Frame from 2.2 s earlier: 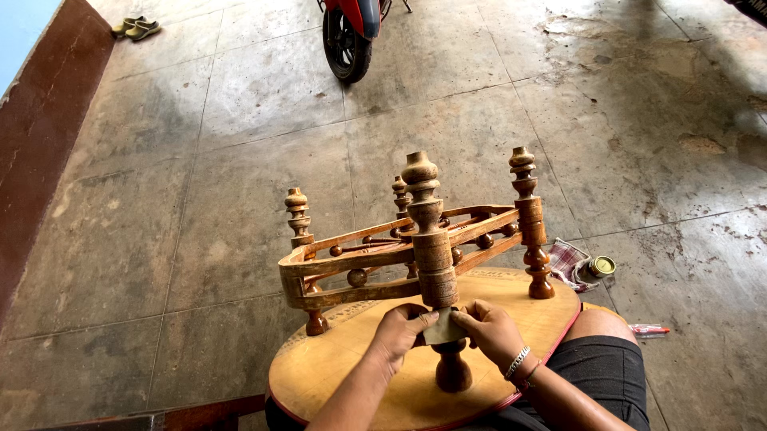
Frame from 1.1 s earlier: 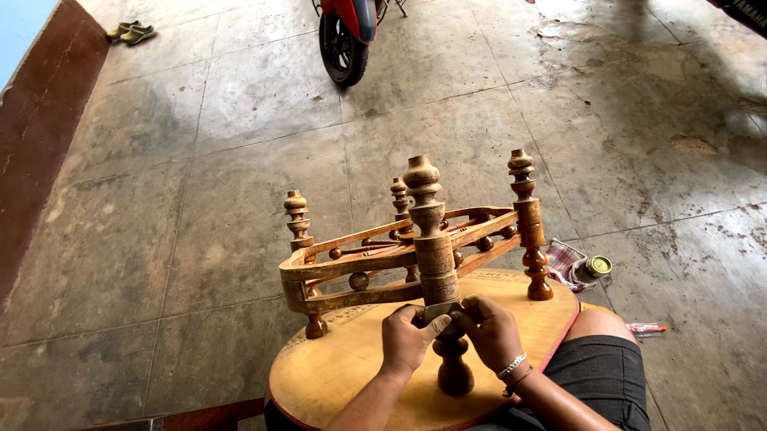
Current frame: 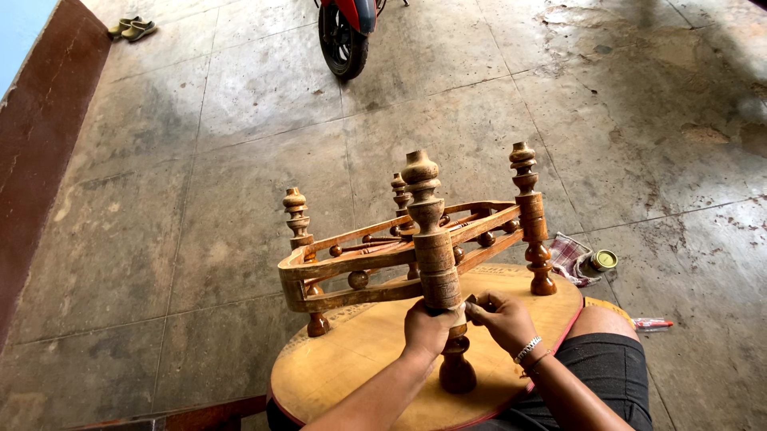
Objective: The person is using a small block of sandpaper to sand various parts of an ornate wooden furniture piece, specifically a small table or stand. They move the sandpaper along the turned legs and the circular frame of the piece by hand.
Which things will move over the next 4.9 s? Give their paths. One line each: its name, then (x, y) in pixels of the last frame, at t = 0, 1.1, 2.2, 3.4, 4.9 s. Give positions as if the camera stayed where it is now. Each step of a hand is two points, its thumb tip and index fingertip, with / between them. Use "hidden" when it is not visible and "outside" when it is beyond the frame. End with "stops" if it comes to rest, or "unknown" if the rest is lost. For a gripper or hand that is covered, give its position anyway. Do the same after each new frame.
small piece of sandpaper: (463, 311) (450, 325) (444, 326) (464, 314) (440, 326)
left hand: (462, 311)/(457, 310) (446, 320)/(450, 309) (434, 320)/(445, 308) (466, 313)/(460, 316) (444, 326)/(450, 316)
right hand: (468, 305)/(472, 311) (462, 323)/(469, 323) (449, 333)/(460, 333) (465, 309)/(470, 314) (453, 325)/(464, 323)

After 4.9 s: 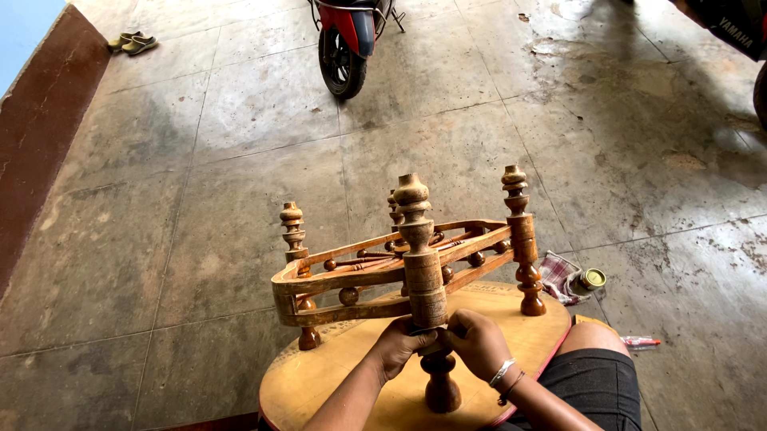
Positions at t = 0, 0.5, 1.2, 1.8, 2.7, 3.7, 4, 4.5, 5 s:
small piece of sandpaper: (431, 334) (436, 328) (458, 317) (447, 323) hidden hidden hidden hidden hidden
ornate oval wooden table with turned legs: (412, 309) (413, 297) (417, 299) (417, 301) (417, 304) (421, 302) stops
left hand: (436, 334)/(441, 324) (442, 321)/(444, 319) (456, 318)/(454, 320) (453, 331)/(451, 322) (423, 349)/(422, 310) (449, 345)/(451, 312) (452, 343)/(452, 318) (442, 318)/(451, 310) (446, 306)/(449, 305)
right hand: (444, 333)/(455, 332) (451, 324)/(458, 321) (458, 317)/(462, 321) (447, 328)/(450, 316) (436, 331)/(433, 330) (449, 326)/(449, 326) (456, 329)/(454, 330) (473, 319)/(472, 316) (475, 314)/(475, 295)

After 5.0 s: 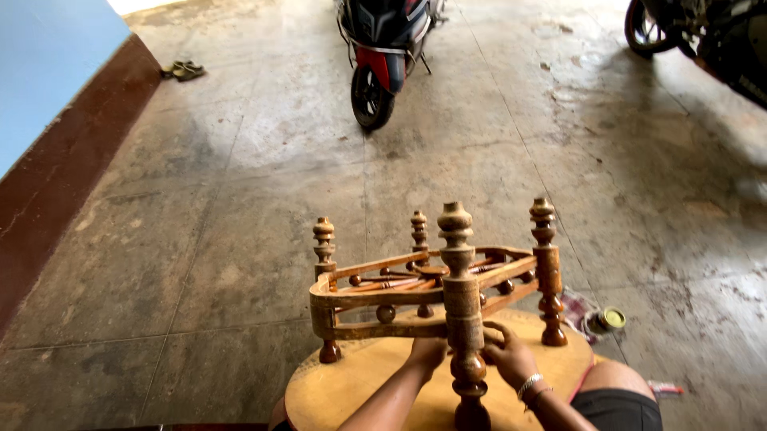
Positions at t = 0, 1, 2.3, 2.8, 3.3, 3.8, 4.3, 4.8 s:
left hand: (457, 334)/(460, 333) (472, 349)/(471, 349) (474, 347)/(471, 345) (462, 337)/(474, 346) (456, 340)/(472, 355) (435, 337)/(465, 353) (429, 336)/(465, 342) (427, 329)/(463, 348)
right hand: (485, 344)/(485, 325) (487, 352)/(491, 346) (455, 369)/(465, 357) (474, 366)/(469, 350) (471, 353)/(470, 359) (473, 381)/(468, 361) (467, 369)/(464, 354) (463, 354)/(462, 360)

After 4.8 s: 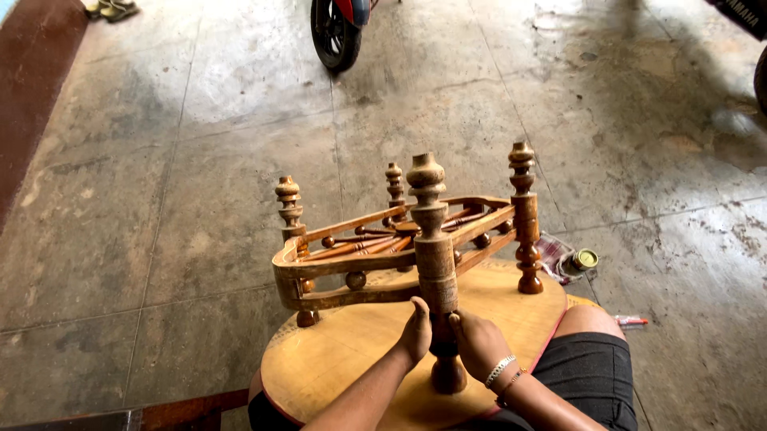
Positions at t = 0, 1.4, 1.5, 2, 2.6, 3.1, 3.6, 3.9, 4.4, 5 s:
ornate oval wooden table with turned legs: (412, 287) (421, 290) (423, 292) (436, 290) (436, 291) (438, 290) (435, 291) stops
left hand: (413, 294)/(452, 307) (431, 316)/(450, 313) (432, 313)/(448, 313) (433, 321)/(448, 313) (430, 332)/(430, 324) (436, 335)/(430, 328) (436, 342)/(431, 330) (434, 341)/(428, 330) (423, 339)/(421, 329) (422, 332)/(428, 326)
right hand: (451, 315)/(451, 321) (450, 309)/(441, 309) (453, 313)/(449, 308) (446, 338)/(448, 314) (443, 338)/(445, 316) (452, 325)/(447, 316) (451, 324)/(442, 322) (451, 320)/(444, 324) (450, 323)/(439, 328) (453, 321)/(448, 321)

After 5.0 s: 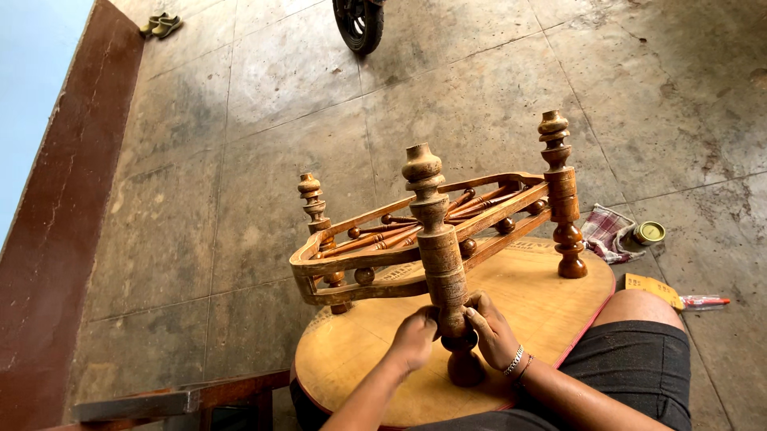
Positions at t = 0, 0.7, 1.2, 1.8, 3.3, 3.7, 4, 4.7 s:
small piece of sandpaper: hidden (426, 331) (434, 328) hidden (480, 359) (501, 316) (494, 305) (483, 309)
ornate oval wooden table with turned legs: (446, 278) (437, 278) (436, 278) (430, 281) stops
left hand: (437, 320)/(445, 313) (424, 321)/(438, 315) (429, 330)/(434, 321) (452, 352)/(468, 338) (492, 390)/(492, 380) (457, 329)/(442, 316) (489, 319)/(478, 316) (475, 298)/(481, 290)
right hand: (469, 309)/(465, 309) (481, 301)/(469, 300) (483, 296)/(472, 296) (493, 291)/(480, 295) (486, 355)/(473, 355) (498, 317)/(495, 307) (493, 304)/(482, 295) (473, 307)/(484, 292)

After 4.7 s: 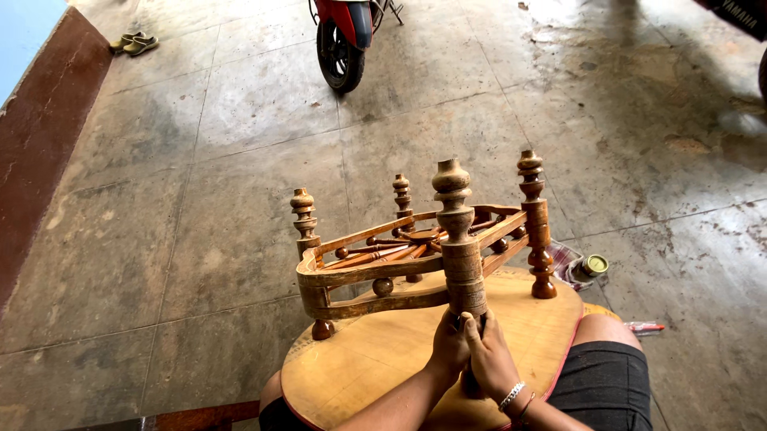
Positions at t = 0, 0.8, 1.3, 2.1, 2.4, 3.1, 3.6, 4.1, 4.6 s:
left hand: (474, 311)/(475, 306) (471, 305)/(480, 305) (465, 301)/(479, 299) (469, 303)/(477, 301) (472, 300)/(478, 300) (471, 303)/(475, 299) (469, 311)/(472, 304) (472, 313)/(470, 315) (425, 292)/(479, 299)
right hand: (471, 321)/(478, 308) (479, 322)/(482, 309) (480, 305)/(475, 306) (486, 298)/(473, 309) (480, 316)/(487, 305) (485, 308)/(476, 301) (491, 316)/(474, 327) (492, 288)/(464, 313) (493, 308)/(465, 323)

